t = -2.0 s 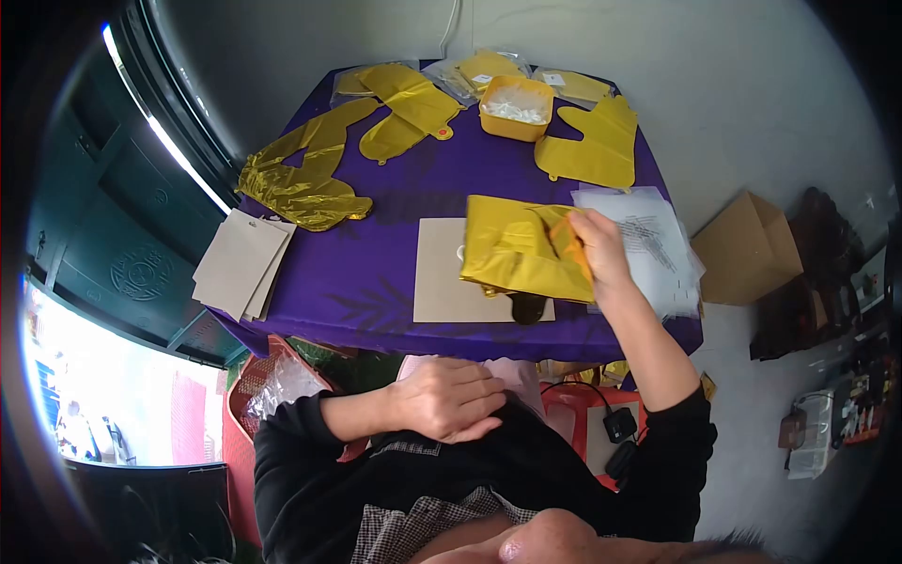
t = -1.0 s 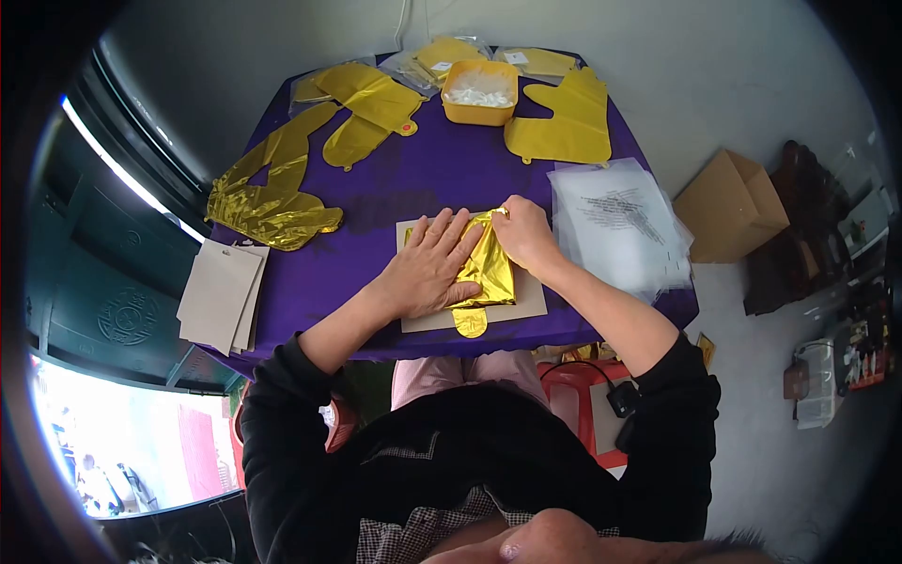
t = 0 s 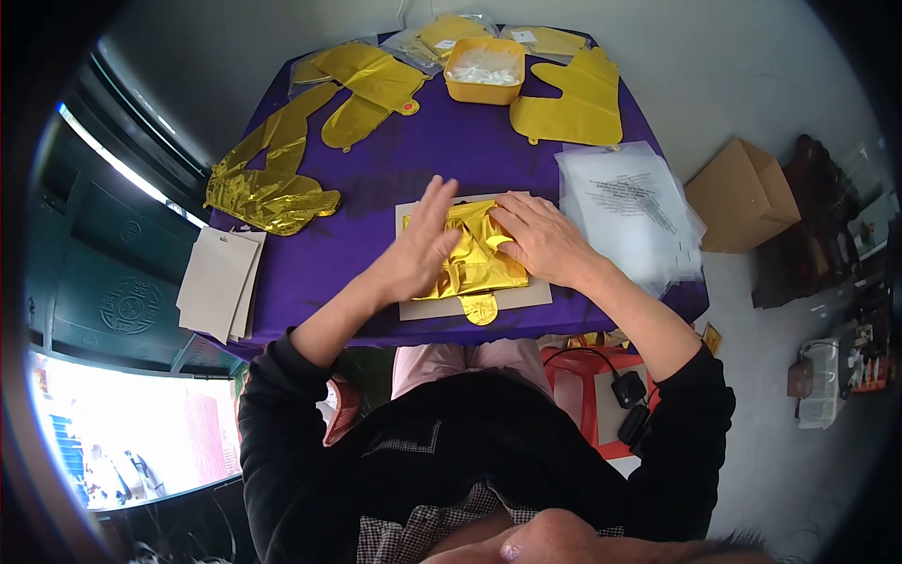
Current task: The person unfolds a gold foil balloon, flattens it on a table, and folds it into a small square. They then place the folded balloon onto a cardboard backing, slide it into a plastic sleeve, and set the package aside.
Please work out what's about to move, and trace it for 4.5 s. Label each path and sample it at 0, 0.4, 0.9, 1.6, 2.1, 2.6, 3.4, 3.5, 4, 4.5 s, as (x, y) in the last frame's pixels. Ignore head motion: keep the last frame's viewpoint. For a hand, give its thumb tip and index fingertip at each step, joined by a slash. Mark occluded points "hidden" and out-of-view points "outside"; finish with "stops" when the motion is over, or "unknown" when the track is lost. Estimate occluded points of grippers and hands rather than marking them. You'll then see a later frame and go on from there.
left hand: (457, 234)/(449, 183) (447, 230)/(448, 184) (389, 201)/(390, 207) (407, 240)/(402, 246) (404, 234)/(399, 239) (465, 240)/(441, 186) (485, 311)/(491, 209) (484, 305)/(490, 208) (487, 299)/(496, 212) (494, 306)/(499, 222)
right hand: (504, 247)/(497, 211) (504, 246)/(497, 211) (507, 248)/(499, 212) (484, 279)/(485, 219) (451, 286)/(439, 227) (445, 287)/(433, 236) (521, 203)/(515, 190) (520, 201)/(514, 191) (515, 203)/(511, 211) (524, 213)/(524, 217)

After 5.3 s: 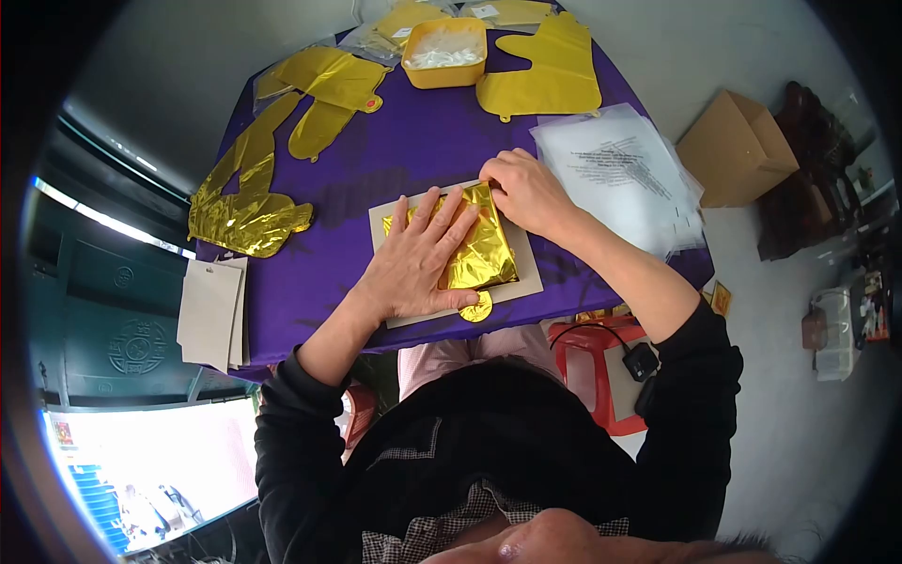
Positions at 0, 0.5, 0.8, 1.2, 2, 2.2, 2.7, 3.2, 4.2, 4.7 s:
left hand: (481, 303)/(473, 206) (482, 306)/(484, 215) (484, 308)/(487, 219) (484, 306)/(487, 220) (475, 273)/(481, 217) (474, 273)/(482, 218) (478, 306)/(481, 220) (468, 282)/(480, 218) (472, 278)/(479, 217) (462, 286)/(480, 219)
right hand: (496, 186)/(488, 177) (490, 188)/(491, 201) (476, 191)/(487, 206) (492, 204)/(503, 207) (504, 273)/(509, 269) (492, 321)/(492, 313) (491, 317)/(481, 311) (489, 334)/(473, 311) (454, 327)/(472, 276) (475, 352)/(474, 303)

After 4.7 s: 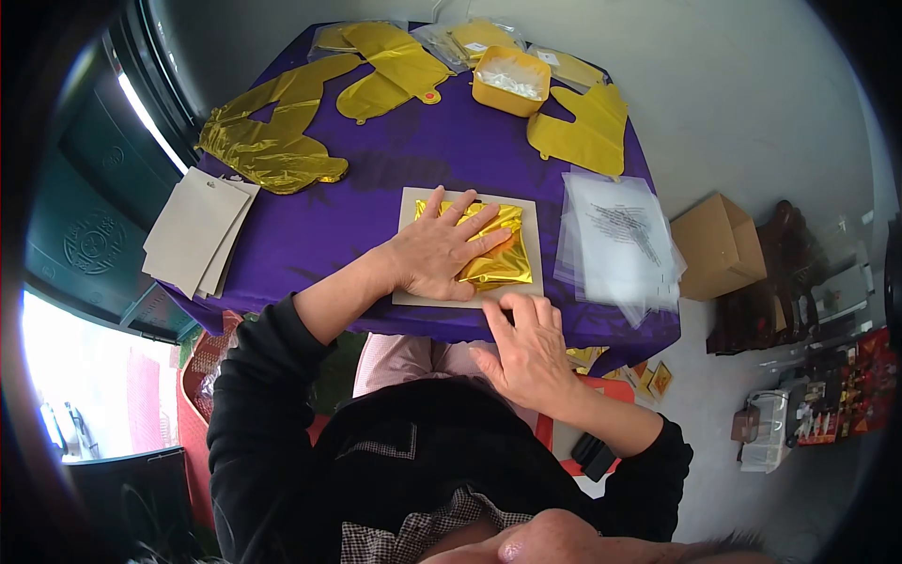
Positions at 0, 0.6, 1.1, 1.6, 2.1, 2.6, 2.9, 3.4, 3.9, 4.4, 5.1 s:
folded gold foil balloon: (471, 244) (469, 243) (475, 246) (474, 245) (471, 244) (474, 248) (484, 276) (502, 324) (505, 330) (535, 326) (576, 327)
cardboard backing card: (469, 248) (469, 248) (469, 248) (469, 248) (469, 248) (469, 248) (469, 248) (492, 321) (495, 323) (528, 315) (551, 313)
left hand: (472, 287)/(507, 232) (486, 298)/(506, 233) (488, 300)/(509, 232) unknown
right hand: (478, 347)/(493, 300) (508, 299)/(495, 281) (565, 294)/(546, 278) (559, 291)/(535, 280) (499, 276)/(513, 217) (520, 269)/(531, 219) (515, 389)/(502, 384) (525, 355)/(492, 339) (523, 354)/(499, 341) (557, 358)/(535, 334) (586, 353)/(569, 336)

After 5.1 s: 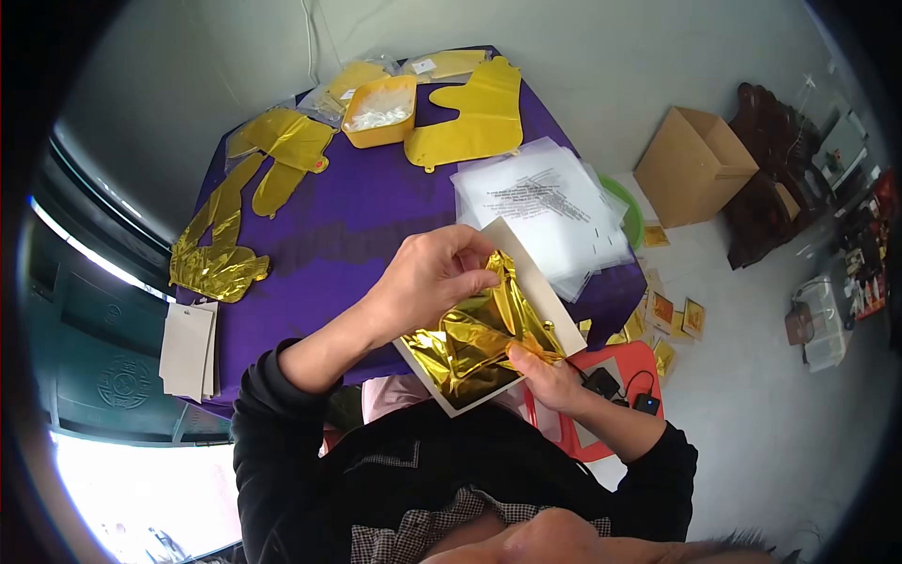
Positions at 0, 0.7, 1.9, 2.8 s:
folded gold foil balloon: (479, 331) (459, 351) (453, 358) (457, 349)
cardboard backing card: (479, 319) (452, 341) (446, 345) (452, 337)
left hand: (486, 277)/(482, 255) (462, 297)/(463, 284) (458, 286)/(460, 261) (477, 256)/(474, 260)
right hand: (512, 350)/(496, 337) (491, 366)/(471, 349) (483, 384)/(464, 353) (489, 357)/(473, 359)

